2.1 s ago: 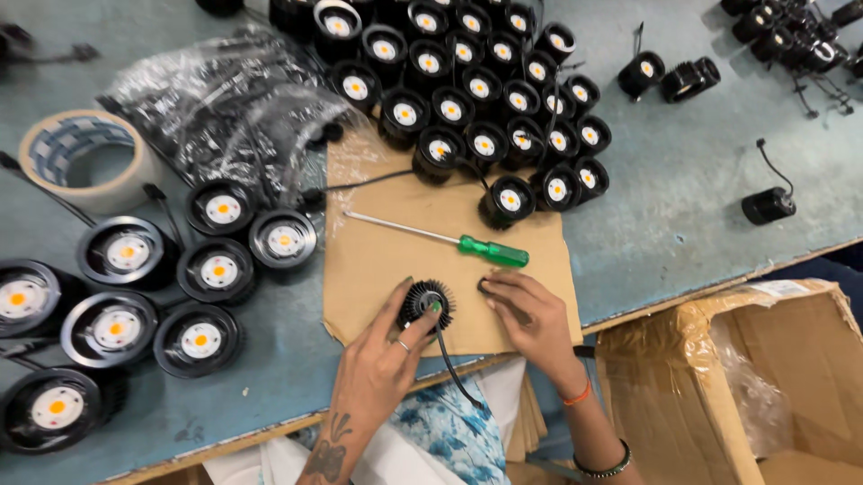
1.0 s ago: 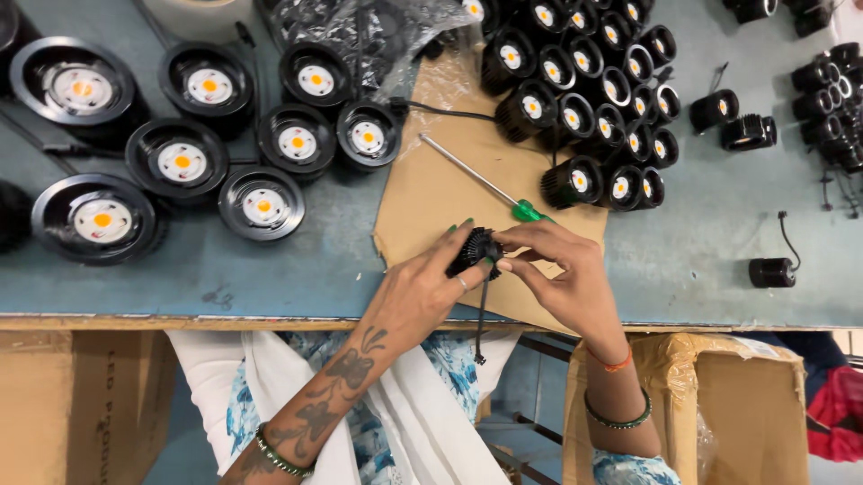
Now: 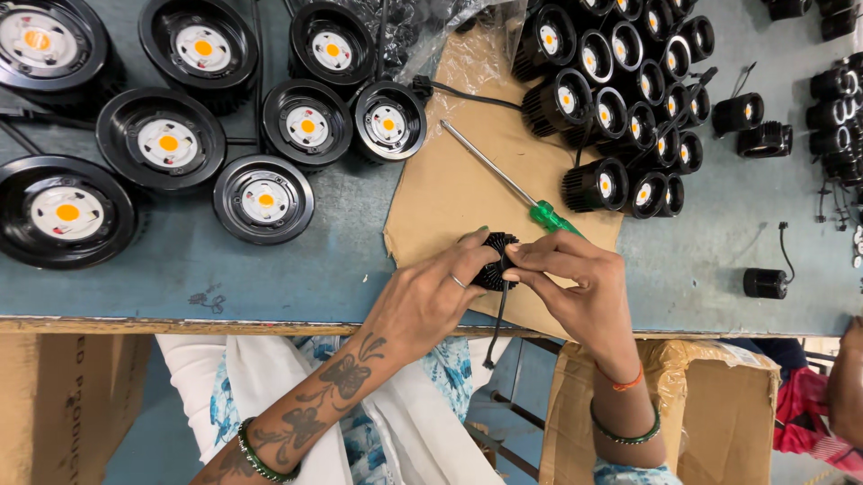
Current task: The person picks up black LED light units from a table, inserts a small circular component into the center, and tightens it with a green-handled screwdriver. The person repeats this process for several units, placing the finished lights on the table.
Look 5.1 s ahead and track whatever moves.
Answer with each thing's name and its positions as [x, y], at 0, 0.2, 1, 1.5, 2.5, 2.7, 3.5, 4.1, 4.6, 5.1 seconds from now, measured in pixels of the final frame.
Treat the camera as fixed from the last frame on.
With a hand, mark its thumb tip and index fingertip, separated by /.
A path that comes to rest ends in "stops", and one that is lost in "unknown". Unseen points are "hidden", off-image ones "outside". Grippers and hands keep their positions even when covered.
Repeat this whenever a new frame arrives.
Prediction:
green-handled screwdriver: [538, 210] [538, 210] [538, 210] [596, 229] [611, 276] [614, 276] [618, 281] [600, 268] [620, 213] [500, 214]
black LED light unit: [495, 261] [495, 260] [488, 262] [494, 261] [495, 262] [493, 264] [494, 261] [485, 256] [496, 263] [479, 220]
left hand: [478, 289]/[489, 250] [476, 292]/[487, 254] [471, 293]/[499, 261] [484, 294]/[495, 258] [499, 274]/[500, 256] [497, 270]/[512, 238] [491, 269]/[502, 247] [483, 289]/[508, 196] [480, 294]/[519, 226] [466, 237]/[453, 184]
right hand: [510, 272]/[514, 254] [508, 273]/[511, 257] [517, 261]/[533, 228] [588, 238]/[600, 215] [603, 253]/[573, 287] [608, 250]/[576, 285] [639, 270]/[599, 299] [664, 278]/[616, 306] [615, 212]/[589, 229] [491, 277]/[534, 212]

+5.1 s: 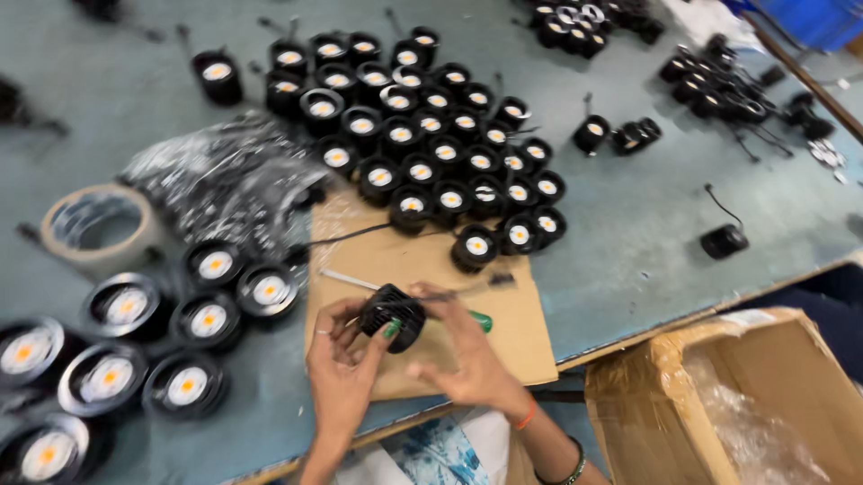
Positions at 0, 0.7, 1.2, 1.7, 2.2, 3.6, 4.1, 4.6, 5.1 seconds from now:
black LED light unit: [392, 318] [603, 215] [572, 213] stops
black LED light unit: [591, 132] [591, 132] [591, 132] [582, 129] [676, 115] [400, 354] [404, 351] stops
left hand: [389, 336]/[361, 301] [384, 331]/[383, 311] [358, 320]/[357, 311] unknown
right hand: [418, 360]/[417, 293] [576, 223]/[607, 199] [582, 176]/[590, 159] [561, 137]/[591, 105] [670, 114]/[685, 99] [409, 324]/[403, 277] [415, 396]/[421, 376] [446, 395]/[425, 390] [332, 208]/[318, 194]

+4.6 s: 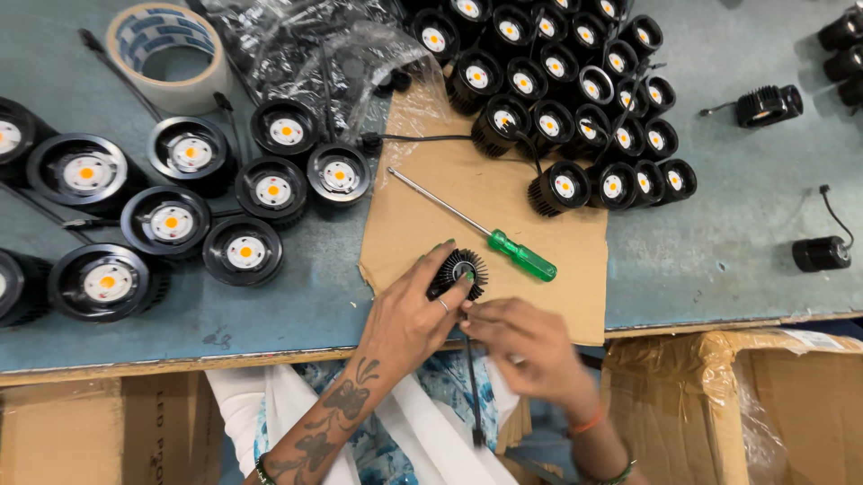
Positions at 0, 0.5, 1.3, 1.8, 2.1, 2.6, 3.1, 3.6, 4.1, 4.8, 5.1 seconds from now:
black LED light unit: [458, 275] [454, 273] [455, 273] [440, 282] [408, 280] [426, 279] [458, 275] [455, 280] [432, 284] [451, 282] [454, 278]
small round black cap: hidden hidden [475, 211] [483, 219] [489, 225] [500, 236] [525, 254] [470, 270] [468, 272] [465, 275] [473, 274]
left hand: [454, 306]/[467, 279] [453, 302]/[460, 275] [455, 305]/[464, 277] [429, 315]/[437, 290] [409, 299]/[410, 279] [417, 307]/[423, 285] [451, 306]/[462, 281] [452, 304]/[467, 282] [422, 306]/[430, 289] [449, 303]/[453, 269] [459, 313]/[470, 294]
right hand: [489, 332]/[472, 322] [409, 102]/[397, 81] [482, 205]/[477, 188] [468, 226]/[460, 212] [468, 222]/[455, 203] [509, 253]/[502, 223] [536, 266]/[523, 237] [488, 282]/[469, 261] [462, 310]/[431, 284] [485, 281]/[463, 262] [489, 282]/[474, 264]

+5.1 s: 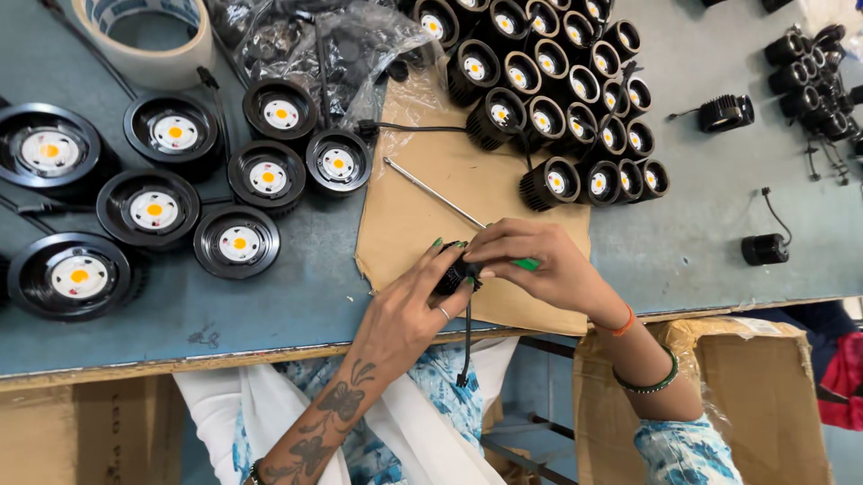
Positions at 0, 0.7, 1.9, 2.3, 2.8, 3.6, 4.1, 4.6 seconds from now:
green-handled screwdriver: [485, 229] [485, 229] [510, 227] [628, 243] [584, 256] [582, 270] [573, 268] [784, 326]
left hand: [455, 304]/[467, 286] [457, 303]/[466, 286] [463, 302]/[462, 270] [462, 299]/[464, 266] [466, 296]/[468, 265] [467, 294]/[468, 266] [468, 296]/[468, 266] [472, 292]/[459, 221]
right hand: [486, 275]/[472, 257] [486, 275]/[477, 264] [517, 239]/[519, 220] [657, 244]/[614, 252] [581, 237]/[559, 270] [565, 254]/[553, 283] [583, 252]/[572, 286] [826, 268]/[704, 300]

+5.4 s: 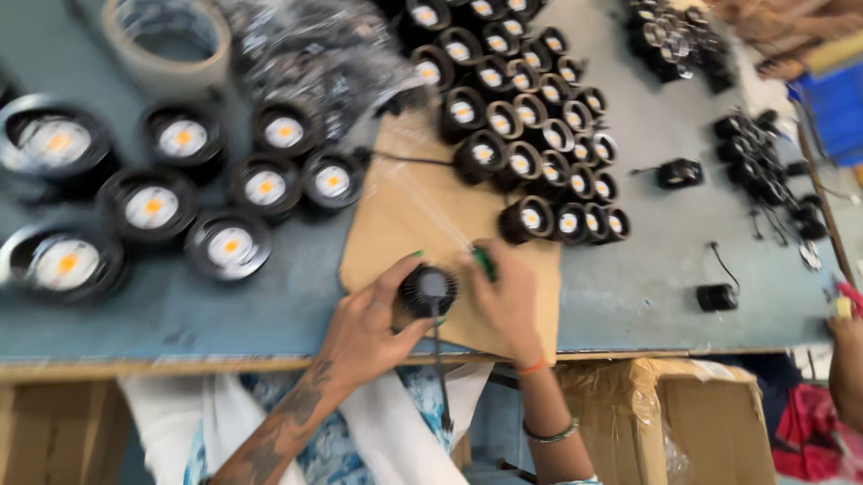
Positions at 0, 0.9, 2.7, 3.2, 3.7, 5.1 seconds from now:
green-handled screwdriver: [476, 252] [428, 262] stops
black LED light unit: [427, 291] [626, 284] [606, 269] stops
black LED light unit: [690, 172] [690, 172] [677, 199] [655, 248] [741, 189] [403, 295]
black LED light unit: [672, 174] [672, 174] [672, 174] [650, 241] [673, 258] [673, 258]
left hand: [426, 324]/[413, 253] [414, 290]/[417, 274] unknown
right hand: [469, 262]/[474, 247] [608, 278]/[647, 279] [669, 199]/[671, 186] [654, 247]/[655, 243] [758, 199]/[762, 187] [467, 304]/[476, 293]

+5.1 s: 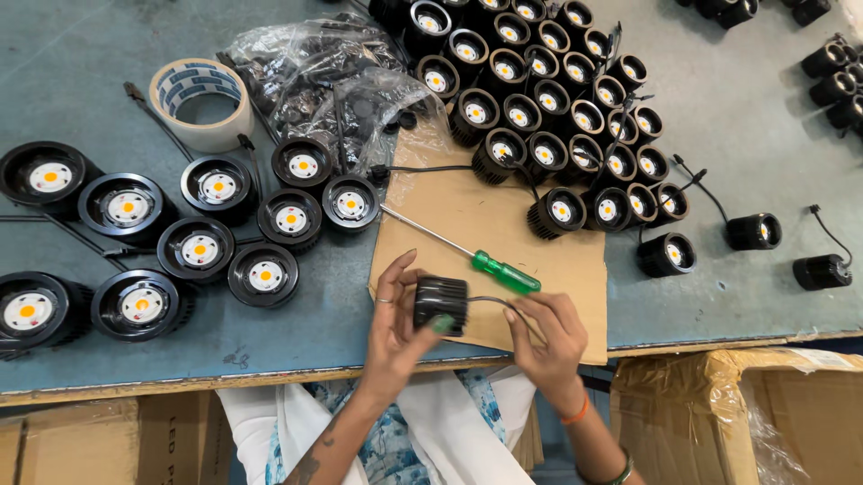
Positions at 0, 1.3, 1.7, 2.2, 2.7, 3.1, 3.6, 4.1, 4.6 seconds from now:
left hand: [443, 324]/[419, 259] [449, 333]/[443, 269] [461, 330]/[439, 264] [445, 327]/[441, 266] [442, 326]/[444, 272] [442, 326]/[449, 290] [439, 325]/[456, 302] stops
right hand: [508, 307]/[515, 295] [481, 287]/[468, 265] [451, 274]/[449, 261] [470, 293]/[468, 279] [453, 338]/[457, 322] [457, 340]/[456, 322] [466, 221]/[456, 213] [391, 180]/[374, 161] [469, 216]/[466, 202]

